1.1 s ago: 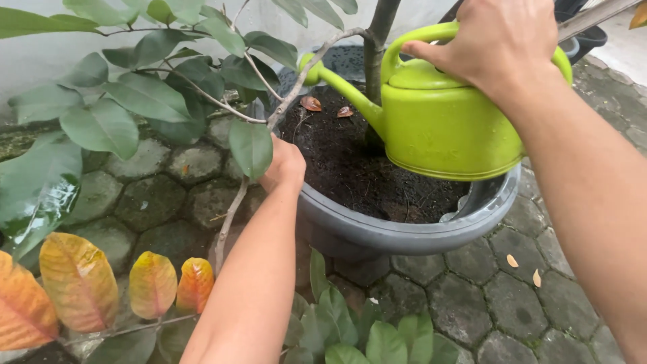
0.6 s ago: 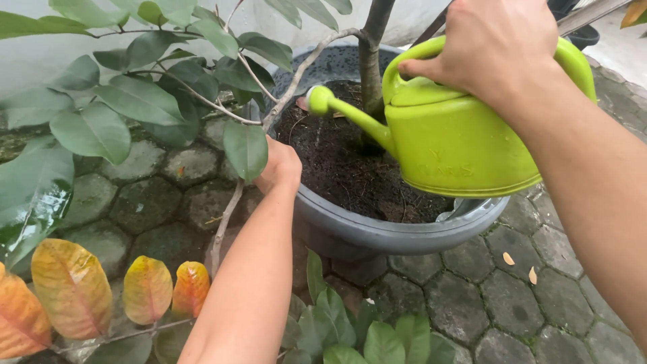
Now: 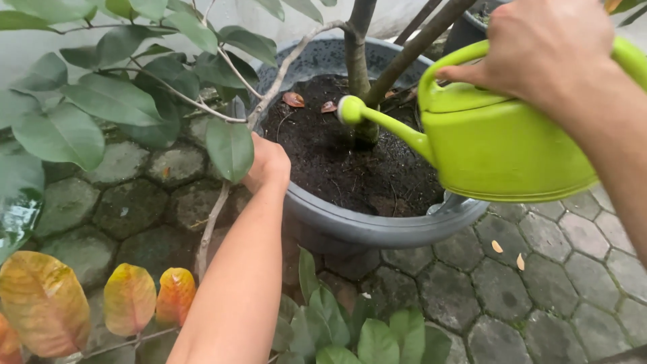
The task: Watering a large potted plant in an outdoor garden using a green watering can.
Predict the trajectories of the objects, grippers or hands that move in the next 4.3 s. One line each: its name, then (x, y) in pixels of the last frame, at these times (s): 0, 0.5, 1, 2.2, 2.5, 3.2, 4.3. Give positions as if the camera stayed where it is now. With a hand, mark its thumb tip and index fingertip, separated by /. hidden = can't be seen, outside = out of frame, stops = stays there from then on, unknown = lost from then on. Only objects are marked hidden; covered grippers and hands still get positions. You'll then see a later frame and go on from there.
green watering can: (505, 140) (454, 123) (513, 141) (594, 137) (570, 137) (533, 133) (611, 176)
right hand: (445, 82)/(519, 55) (388, 80)/(430, 47) (448, 108)/(514, 84) (554, 74)/(616, 57) (537, 70)/(607, 59) (505, 58)/(570, 45) (554, 125)/(636, 103)

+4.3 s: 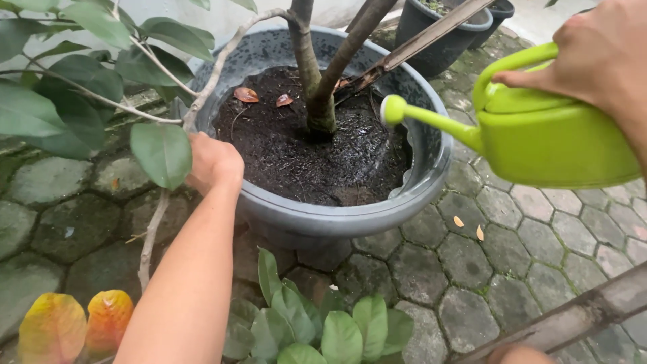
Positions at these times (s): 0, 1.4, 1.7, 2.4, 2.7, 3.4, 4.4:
green watering can: (556, 136) (347, 126) (328, 116) (436, 130) (471, 97) (457, 7) (490, 6)
right hand: (503, 93)/(572, 66) (282, 64)/(322, 34) (268, 59)/(305, 37) (360, 92)/(428, 63) (398, 66)/(439, 35) (391, 65)/(399, 66) (438, 83)/(441, 90)

